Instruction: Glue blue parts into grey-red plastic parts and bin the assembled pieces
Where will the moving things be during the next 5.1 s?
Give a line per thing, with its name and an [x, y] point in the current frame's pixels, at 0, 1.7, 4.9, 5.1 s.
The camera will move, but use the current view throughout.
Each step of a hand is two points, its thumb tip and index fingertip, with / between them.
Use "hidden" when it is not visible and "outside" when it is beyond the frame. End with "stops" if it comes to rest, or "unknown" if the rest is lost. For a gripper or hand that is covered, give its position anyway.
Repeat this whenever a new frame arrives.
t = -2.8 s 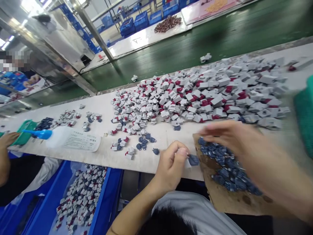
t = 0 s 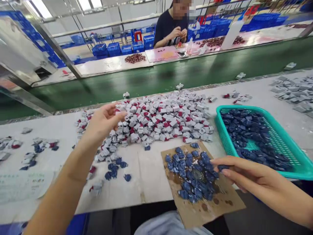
grey-red plastic part: [126, 95] [126, 95] [167, 165] [164, 177]
small blue plastic part: [223, 168] [186, 192] hidden hidden
small blue plastic part: hidden hidden [212, 175] [196, 179]
left hand: [126, 113]/[122, 107] [190, 209]/[173, 187] [166, 160]/[167, 159] [169, 174]/[166, 175]
right hand: [219, 169]/[210, 163] [182, 194]/[189, 200] [215, 188]/[205, 180] [202, 179]/[193, 177]

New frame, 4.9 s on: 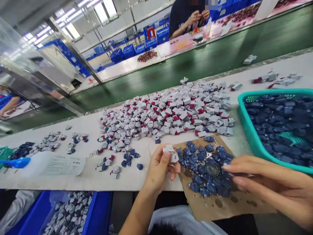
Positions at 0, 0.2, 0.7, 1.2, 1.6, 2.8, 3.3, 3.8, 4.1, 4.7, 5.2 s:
grey-red plastic part: [171, 153] [170, 166] [169, 164] [165, 165] [168, 173] hidden hidden hidden hidden hidden hidden
grey-red plastic part: [184, 81] [184, 81] [184, 81] [184, 81] [184, 81] [184, 81] [138, 91] [131, 85] [142, 111] [172, 180] [180, 177]
small blue plastic part: [226, 170] [206, 172] [206, 167] [208, 171] [190, 172] hidden hidden hidden hidden hidden hidden
small blue plastic part: hidden hidden hidden hidden hidden hidden hidden [276, 139] [234, 166] [221, 170] [211, 172]
left hand: [170, 150]/[175, 150] [174, 163]/[174, 166] [179, 168]/[179, 162] [176, 170]/[174, 160] [192, 193]/[177, 171] unknown
right hand: [227, 182]/[218, 175] [213, 172]/[204, 170] [211, 172]/[205, 167] [212, 171]/[212, 180] [196, 175]/[189, 173] unknown

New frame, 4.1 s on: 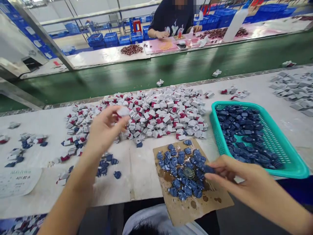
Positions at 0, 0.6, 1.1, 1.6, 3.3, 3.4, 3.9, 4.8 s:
grey-red plastic part: [123, 112] [150, 186] [158, 182] [168, 187] hidden hidden hidden hidden
grey-red plastic part: [160, 83] [160, 83] [160, 83] [160, 83] [117, 91] [115, 89] [106, 150] [159, 169]
small blue plastic part: [209, 170] [198, 173] [190, 176] [174, 197] hidden hidden hidden hidden
small blue plastic part: hidden hidden hidden hidden hidden [206, 153] [193, 159] [188, 173]
left hand: [133, 116]/[127, 112] [156, 195]/[152, 186] [159, 196]/[156, 179] [176, 217]/[163, 189] [119, 85]/[116, 82] [116, 86]/[114, 83] [112, 153]/[108, 146] [160, 175]/[160, 165]

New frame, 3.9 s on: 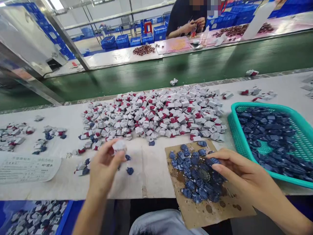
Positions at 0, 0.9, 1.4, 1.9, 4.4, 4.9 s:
grey-red plastic part: [119, 146] [175, 169] [176, 170] [171, 175] hidden hidden
grey-red plastic part: [174, 82] [174, 82] [174, 82] [174, 82] [113, 93] [114, 88]
small blue plastic part: [212, 161] [204, 176] [201, 176] hidden hidden hidden
left hand: [128, 149]/[123, 141] [175, 175]/[175, 165] [177, 176]/[175, 165] [174, 180]/[171, 169] [119, 91]/[115, 87] [118, 83]/[115, 81]
right hand: [212, 164]/[206, 159] [209, 182]/[207, 182] [206, 179]/[208, 188] unknown

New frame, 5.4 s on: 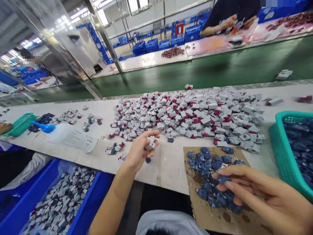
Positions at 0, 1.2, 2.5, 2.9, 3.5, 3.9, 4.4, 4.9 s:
grey-red plastic part: [151, 143] [200, 178] hidden hidden hidden hidden hidden hidden
grey-red plastic part: [189, 87] [189, 87] [189, 87] [189, 87] [146, 73] [151, 102] [132, 54] [122, 51]
small blue plastic part: [224, 180] [230, 184] hidden hidden hidden hidden hidden hidden
small blue plastic part: hidden hidden hidden hidden [296, 164] [233, 179] [231, 180] [229, 180]
left hand: [155, 135]/[159, 134] [202, 185]/[191, 171] unknown
right hand: [222, 181]/[215, 175] [231, 188]/[234, 184] unknown

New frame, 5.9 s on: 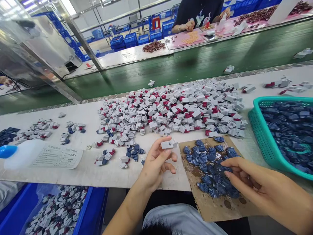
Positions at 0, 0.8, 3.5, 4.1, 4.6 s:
grey-red plastic part: [169, 144] [185, 160] hidden hidden hidden
grey-red plastic part: [152, 83] [152, 83] [144, 106] [188, 168] [190, 165]
small blue plastic part: hidden hidden [247, 174] [221, 171] [222, 167]
left hand: [174, 148]/[170, 140] [190, 162]/[183, 151] [152, 114]/[148, 110] [189, 170]/[183, 154] [195, 167]/[187, 159]
right hand: [224, 172]/[221, 169] [222, 171]/[219, 171] [253, 179]/[239, 169] [223, 172]/[227, 181] [226, 172]/[226, 175]

